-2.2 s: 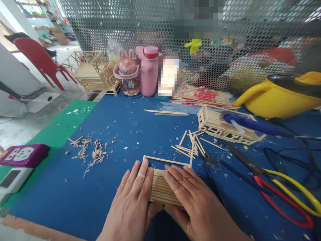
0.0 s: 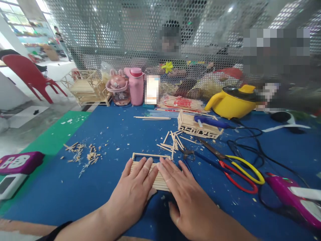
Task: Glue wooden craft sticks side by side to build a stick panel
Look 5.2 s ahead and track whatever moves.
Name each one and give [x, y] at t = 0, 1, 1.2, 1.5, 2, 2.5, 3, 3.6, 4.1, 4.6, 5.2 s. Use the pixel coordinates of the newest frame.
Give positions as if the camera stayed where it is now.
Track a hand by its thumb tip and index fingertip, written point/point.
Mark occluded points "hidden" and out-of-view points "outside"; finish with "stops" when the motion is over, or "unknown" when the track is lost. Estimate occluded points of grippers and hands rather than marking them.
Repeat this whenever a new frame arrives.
blue hot glue gun: [212, 122] [212, 122] [212, 122] [212, 122] [212, 122] [211, 118] [211, 149] [200, 157] [199, 156] [178, 153] [152, 148]
short wooden stick: hidden hidden hidden hidden [153, 151] [127, 158] [129, 184] [133, 192] [133, 190] [134, 190] [138, 195]
left hand: [153, 185]/[159, 167] [135, 172]/[140, 160] [167, 199]/[165, 166] [153, 172]/[159, 152] [146, 153]/[155, 145] [130, 160]/[133, 151] [132, 180]/[136, 177] [133, 186]/[143, 179] [133, 185]/[143, 179] [133, 185]/[142, 180] [133, 186]/[137, 186]
right hand: [179, 197]/[158, 165] [158, 201]/[153, 167] [160, 203]/[154, 165] [161, 202]/[156, 162] [219, 133]/[216, 113] [199, 121]/[200, 117] [206, 149]/[208, 153] [198, 158]/[197, 165] [196, 157]/[198, 162] unknown

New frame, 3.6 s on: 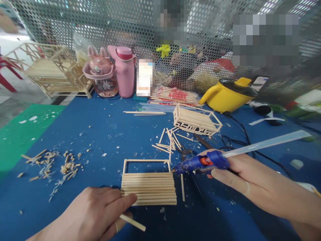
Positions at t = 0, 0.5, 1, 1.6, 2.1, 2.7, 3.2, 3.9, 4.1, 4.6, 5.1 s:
blue hot glue gun: [205, 162] [204, 161] [180, 159] [148, 156] [148, 156] [153, 155] [179, 135] [204, 117] stops
short wooden stick: [127, 220] [127, 219] [128, 219] [137, 216] [137, 215] [136, 215] [128, 202] [154, 169] [155, 170] [156, 170] [146, 170]
left hand: [127, 215]/[139, 199] [127, 215]/[139, 199] [127, 215]/[139, 201] [126, 208]/[132, 205] [126, 206]/[133, 203] [125, 207]/[131, 206] [116, 206]/[131, 194] [145, 171]/[158, 174] [149, 173]/[158, 178] [150, 174]/[157, 178] [120, 193]/[110, 152]

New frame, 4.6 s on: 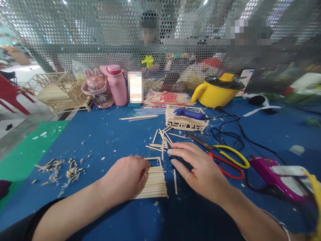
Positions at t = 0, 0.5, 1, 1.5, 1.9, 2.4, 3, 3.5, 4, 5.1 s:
short wooden stick: [149, 168] [140, 168] stops
left hand: [140, 170]/[148, 174] [113, 187]/[102, 152] [120, 196]/[100, 159] [120, 196]/[101, 158] [120, 194]/[101, 159] [121, 197]/[118, 165] [133, 201]/[134, 169] [155, 192]/[154, 170] [155, 192]/[154, 170] [146, 191]/[143, 169]
right hand: [174, 158]/[167, 153] [151, 194]/[143, 170] [149, 193]/[139, 170] [149, 191]/[139, 170] [148, 190]/[140, 171] [147, 191]/[137, 171] [168, 172]/[164, 151] [162, 178]/[155, 167] [163, 178]/[155, 166] [161, 174]/[154, 160]

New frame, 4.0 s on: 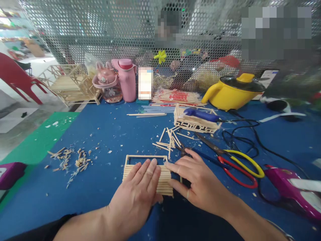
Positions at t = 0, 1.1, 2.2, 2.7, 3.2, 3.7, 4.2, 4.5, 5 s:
left hand: [162, 191]/[161, 169] [153, 189]/[150, 167] [122, 161]/[128, 140] [110, 148]/[117, 135] [169, 214]/[165, 171] [167, 195]/[167, 172] [122, 199]/[109, 169] [130, 187]/[115, 160] [127, 184]/[127, 162]
right hand: [171, 178]/[163, 165] [170, 174]/[164, 159] [187, 156]/[179, 152] [175, 172]/[164, 166] [186, 172]/[176, 163] [187, 163]/[177, 156] [185, 179]/[181, 153] [161, 187]/[161, 158] [161, 182]/[155, 160]

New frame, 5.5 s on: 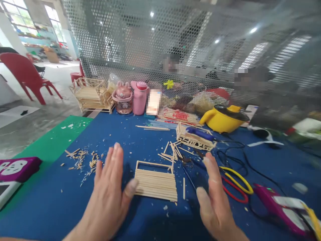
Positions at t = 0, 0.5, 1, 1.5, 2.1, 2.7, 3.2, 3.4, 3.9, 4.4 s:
long wooden stick: [152, 127] [155, 128] [146, 123] [185, 139] [155, 172] stops
left hand: [133, 174]/[121, 147] [144, 128]/[143, 124] [140, 132]/[139, 130] [161, 172]/[165, 168] [134, 172]/[138, 164] [136, 167]/[137, 164] [140, 165]/[137, 171] [141, 165]/[136, 171] [135, 170]/[136, 167] [140, 185]/[138, 165]
right hand: [197, 183]/[206, 159] [179, 165]/[176, 151] [182, 163]/[178, 152] [189, 156]/[180, 159] [177, 174]/[171, 171] [180, 175]/[169, 171] [179, 174]/[170, 171] [177, 173]/[173, 173] stops

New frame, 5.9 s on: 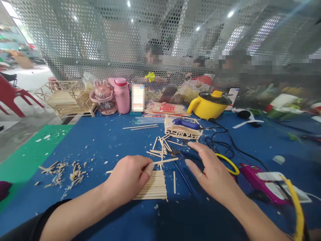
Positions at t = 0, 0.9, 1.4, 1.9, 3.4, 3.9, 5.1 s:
dark-handled cutting pliers: [185, 167] [188, 163] [179, 167] [170, 169] [183, 157] stops
long wooden stick: [145, 165] [144, 146] [148, 148] [150, 156] [153, 170] [143, 170] [141, 168]
left hand: [154, 165]/[155, 174] [146, 146]/[143, 158] [151, 146]/[150, 160] [153, 152]/[150, 167] [152, 168]/[158, 173] [133, 158]/[139, 156] [128, 200]/[118, 165]
right hand: [184, 163]/[185, 147] [189, 166]/[194, 173] [182, 181]/[167, 167] [176, 184]/[164, 162] [173, 158]/[169, 154] [163, 168]/[155, 169] [165, 172]/[155, 166]

